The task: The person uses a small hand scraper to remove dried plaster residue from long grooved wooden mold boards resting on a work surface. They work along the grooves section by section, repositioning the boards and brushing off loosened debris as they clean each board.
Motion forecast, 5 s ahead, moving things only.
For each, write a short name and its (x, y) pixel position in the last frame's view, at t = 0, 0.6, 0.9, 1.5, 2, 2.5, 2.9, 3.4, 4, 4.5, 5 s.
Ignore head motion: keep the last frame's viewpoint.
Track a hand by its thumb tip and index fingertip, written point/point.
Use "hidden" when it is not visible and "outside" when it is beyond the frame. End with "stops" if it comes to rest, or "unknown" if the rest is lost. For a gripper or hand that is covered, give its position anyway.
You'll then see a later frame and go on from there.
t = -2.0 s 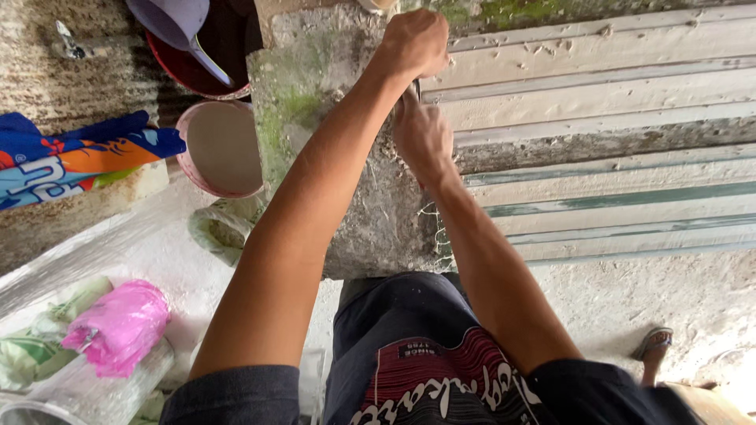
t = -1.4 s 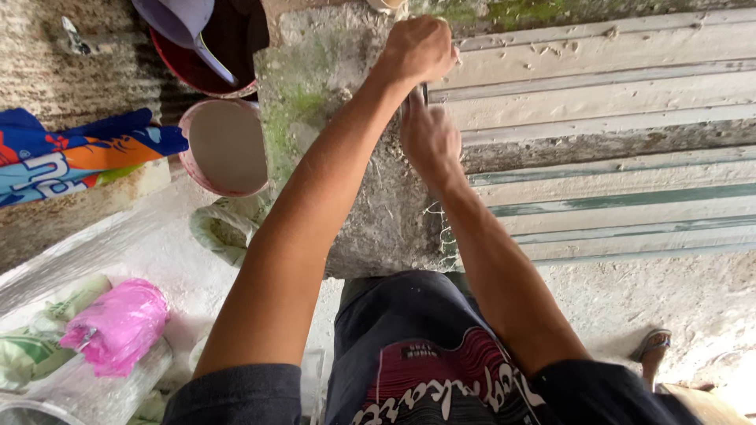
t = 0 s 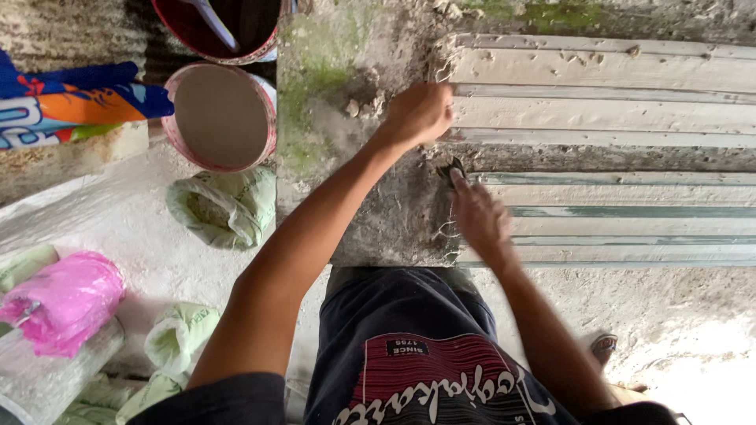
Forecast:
small hand scraper with red-tipped handle: (452, 175) (421, 171) (416, 158) (487, 181) (450, 78) (452, 65) (517, 39) (462, 34) (527, 35) (461, 34) (471, 33)
left hand: (444, 111)/(441, 113) (460, 120)/(462, 133) (469, 143)/(465, 155) (459, 113)/(421, 96) (458, 102)/(456, 93) (458, 105)/(457, 91) (456, 81)/(446, 76) (451, 97)/(446, 73) (458, 96)/(449, 80) (468, 101)/(460, 82) (405, 150)/(395, 130)
right hand: (452, 192)/(453, 172) (403, 159)/(412, 137) (398, 145)/(407, 123) (478, 190)/(482, 171) (450, 90)/(447, 79) (442, 67)/(444, 62) (517, 51)/(500, 40) (480, 42)/(465, 42) (527, 44)/(501, 34) (475, 35)/(467, 31) (470, 49)/(468, 49)

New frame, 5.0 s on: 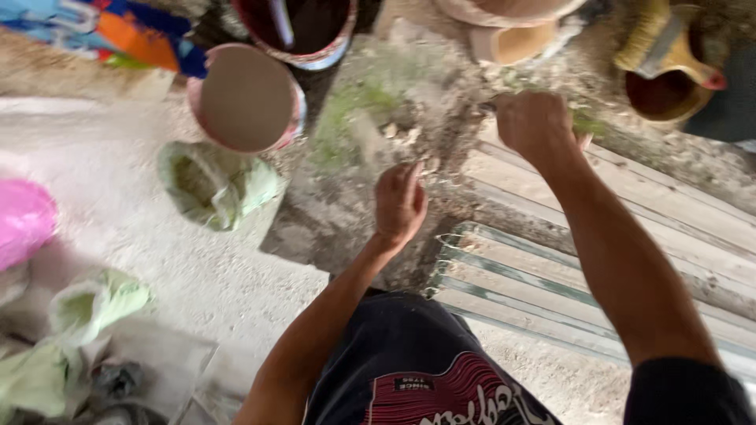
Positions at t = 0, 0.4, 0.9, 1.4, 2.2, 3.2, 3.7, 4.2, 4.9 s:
small hand scraper with red-tipped handle: (501, 109) (302, 176) (302, 182) (305, 196) (445, 307) (473, 361) (468, 371) (457, 334) (521, 367)
left hand: (416, 185)/(414, 164) (228, 199)/(214, 190) (242, 199)/(231, 193) (223, 204)/(214, 199) (266, 179)/(260, 174) (435, 242)/(438, 208) (422, 214)/(411, 191) (444, 229)/(436, 225) (577, 323)/(607, 315)
right hand: (496, 121)/(494, 121) (303, 198)/(305, 192) (335, 192)/(306, 168) (294, 198)/(311, 194) (424, 291)/(427, 284) (468, 357)/(475, 348) (470, 366)/(472, 359) (450, 338)/(459, 336) (517, 369)/(510, 368)

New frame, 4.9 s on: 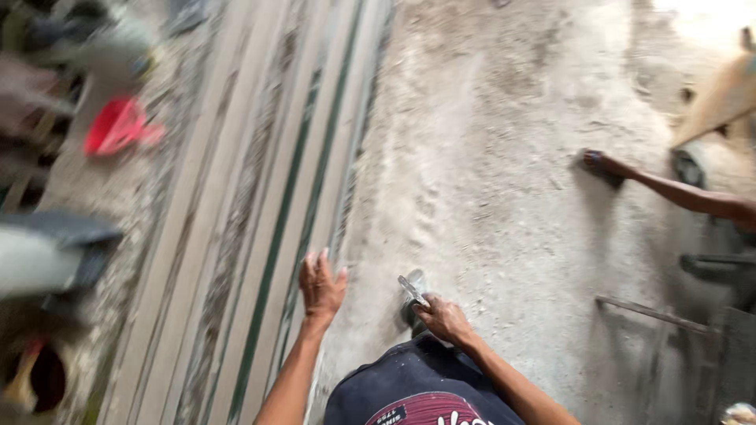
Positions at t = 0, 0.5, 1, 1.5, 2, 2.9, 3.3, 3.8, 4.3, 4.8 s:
small hand scraper with red-tipped handle: (419, 297) (477, 202) (496, 124) (490, 36) outside outside outside outside outside outside
left hand: (344, 269)/(323, 249) (362, 159)/(339, 134) (364, 36)/(329, 14) outside outside outside outside outside outside outside
right hand: (417, 309)/(426, 307) (471, 208)/(484, 217) (488, 126)/(499, 134) (486, 35)/(491, 45) outside outside outside outside outside outside

